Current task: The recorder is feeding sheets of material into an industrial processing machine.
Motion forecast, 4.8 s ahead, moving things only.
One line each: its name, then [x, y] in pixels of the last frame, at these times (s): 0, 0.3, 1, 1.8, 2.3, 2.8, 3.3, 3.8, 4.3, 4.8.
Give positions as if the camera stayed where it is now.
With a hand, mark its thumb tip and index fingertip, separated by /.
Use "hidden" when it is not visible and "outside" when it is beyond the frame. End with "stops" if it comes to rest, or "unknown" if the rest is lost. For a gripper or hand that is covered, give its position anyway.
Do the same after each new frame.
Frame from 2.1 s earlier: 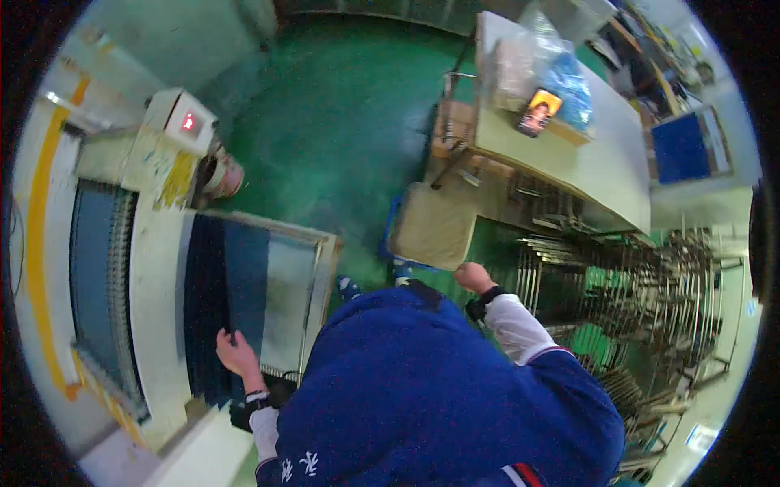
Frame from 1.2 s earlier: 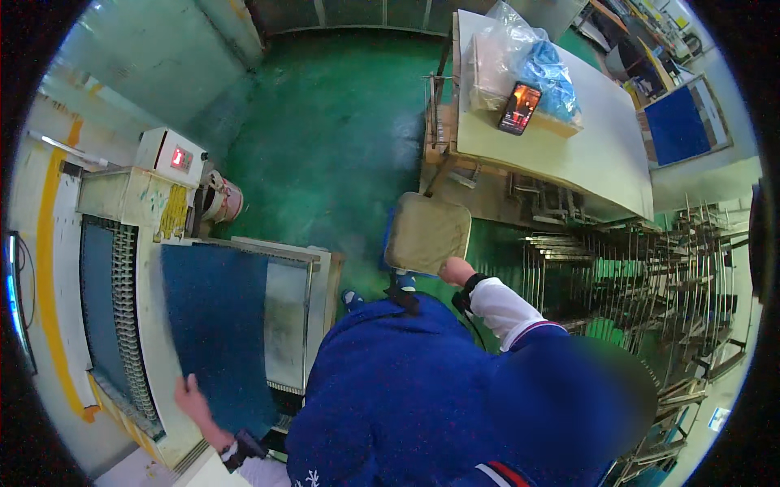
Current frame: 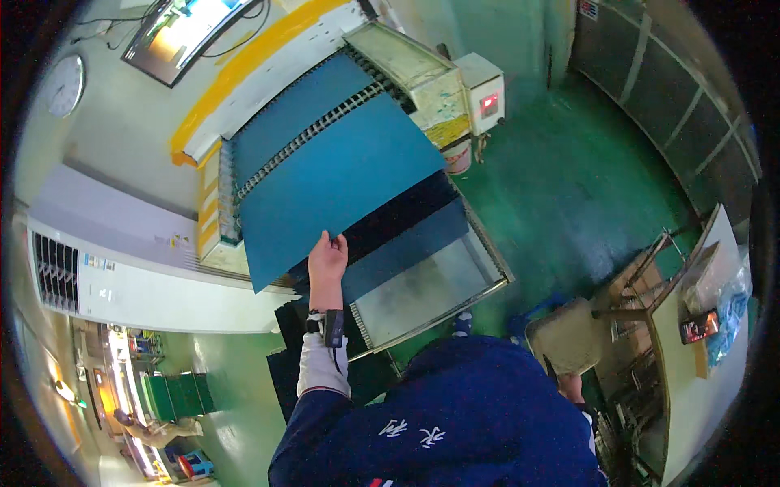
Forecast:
blue sheet panel: [335, 183] [323, 180] [320, 169] [321, 163] [316, 168] [329, 157] [350, 151] stops
left hand: [322, 235]/[324, 232] [319, 223]/[322, 225] [320, 209]/[323, 208] [315, 201]/[319, 201] [295, 199]/[302, 199] [308, 188]/[314, 185] [356, 217]/[361, 215] [386, 274]/[383, 247] [393, 271]/[390, 248] [391, 270]/[389, 263]
right hand: [559, 374]/[558, 375] [554, 377]/[556, 376] [546, 383]/[547, 385] [543, 389]/[542, 393] [535, 385]/[537, 389] [536, 391]/[536, 394] [533, 390]/[532, 393] [535, 388]/[533, 393] [544, 394]/[545, 395] [555, 391]/[556, 393]

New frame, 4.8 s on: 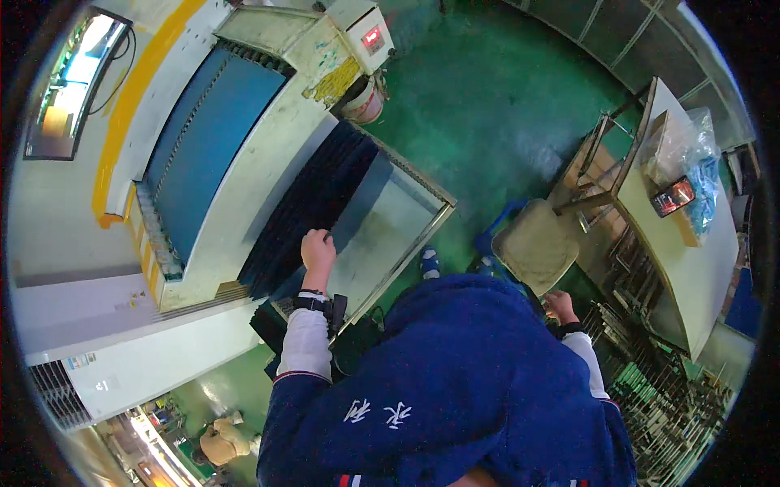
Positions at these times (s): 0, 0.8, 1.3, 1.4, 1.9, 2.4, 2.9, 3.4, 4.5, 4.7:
blue sheet panel: [345, 219] [349, 214] [349, 214] [351, 215] [349, 215] [348, 216] [348, 215] [348, 216] [230, 179] [265, 171]
left hand: [330, 238]/[326, 232] [325, 238]/[319, 232] [323, 238]/[317, 231] [325, 237]/[319, 231] [323, 239]/[316, 232] [324, 239]/[316, 231] [324, 238]/[316, 230] [325, 239]/[317, 233] [209, 269]/[201, 259] [246, 261]/[245, 253]
right hand: [544, 296]/[545, 298] [527, 305]/[529, 302] [528, 305]/[530, 302] [527, 305]/[530, 302] [528, 299]/[530, 302] [527, 299]/[529, 301] [528, 299]/[530, 302] [531, 299]/[532, 300] [526, 279]/[527, 279] [529, 279]/[533, 278]

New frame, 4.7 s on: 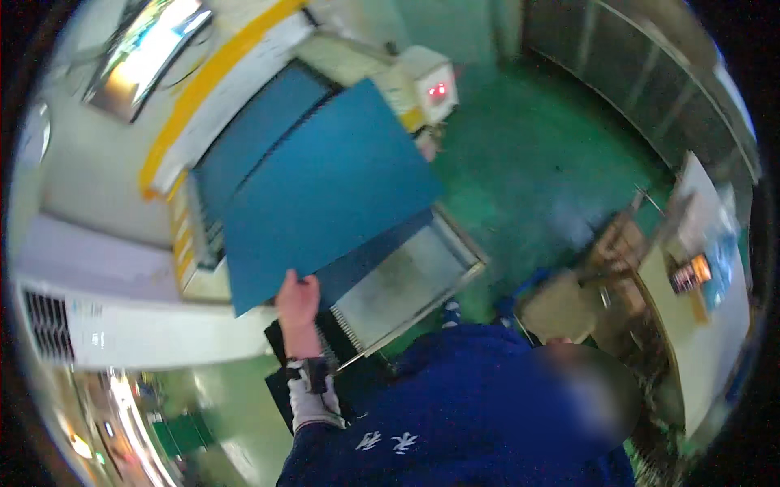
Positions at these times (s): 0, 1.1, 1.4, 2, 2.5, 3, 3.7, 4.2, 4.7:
blue sheet panel: [323, 195] [281, 190] [277, 185] [276, 176] [274, 174] [297, 165] [291, 163] [289, 165] [295, 156]
left hand: [287, 272]/[288, 264] [293, 234]/[297, 232] [290, 227]/[295, 228] [287, 220]/[292, 219] [282, 216]/[287, 214] [277, 208]/[284, 204] [274, 207]/[280, 205] [272, 205]/[280, 198] [346, 250]/[342, 237]
right hand: [547, 345]/[550, 344] [556, 348]/[557, 353] [555, 351]/[556, 355] [553, 353]/[555, 353] [548, 359]/[549, 358] [541, 362]/[542, 361] [541, 359]/[541, 362] [541, 359]/[541, 364] [537, 366]/[540, 364]

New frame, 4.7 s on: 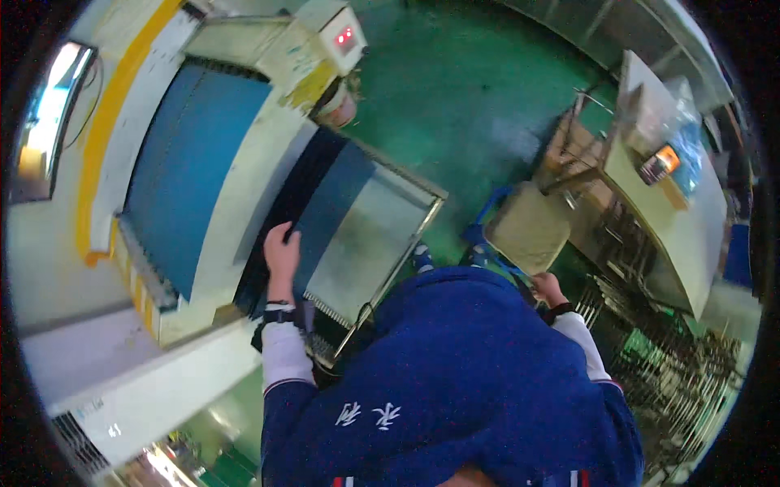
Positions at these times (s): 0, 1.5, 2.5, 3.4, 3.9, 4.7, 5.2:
left hand: [295, 235]/[286, 222] [300, 240]/[292, 236] stops

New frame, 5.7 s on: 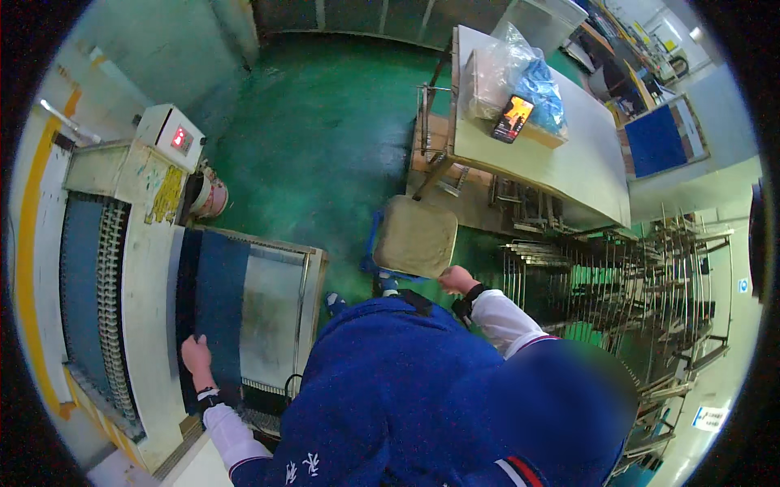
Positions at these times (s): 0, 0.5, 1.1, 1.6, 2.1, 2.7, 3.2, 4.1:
blue sheet panel: [219, 307] [114, 348] [139, 326] [152, 322] [148, 330] [137, 330] [128, 323] [113, 302]
left hand: [202, 338]/[193, 338] [141, 430]/[137, 425] [171, 417]/[170, 406] [175, 397]/[172, 387] [175, 391]/[174, 381] [175, 384]/[174, 376] [153, 369]/[153, 359] [132, 348]/[133, 338]
right hand: [442, 285]/[443, 281] [411, 265]/[413, 265] [410, 259]/[416, 262] [416, 264]/[421, 265] [415, 262]/[420, 264] [426, 267]/[429, 266] [428, 260]/[428, 262] [434, 274]/[435, 276]

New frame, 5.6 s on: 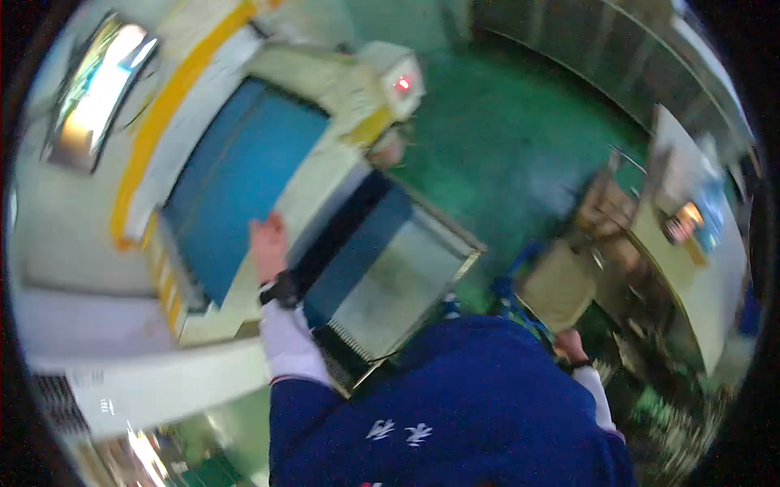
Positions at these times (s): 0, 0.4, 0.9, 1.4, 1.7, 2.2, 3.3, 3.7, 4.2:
left hand: [251, 219]/[264, 213] [251, 217]/[271, 211] [252, 213]/[270, 212] [320, 239]/[320, 244] [341, 267]/[333, 255] [333, 271]/[326, 265] [337, 274]/[331, 269] stops

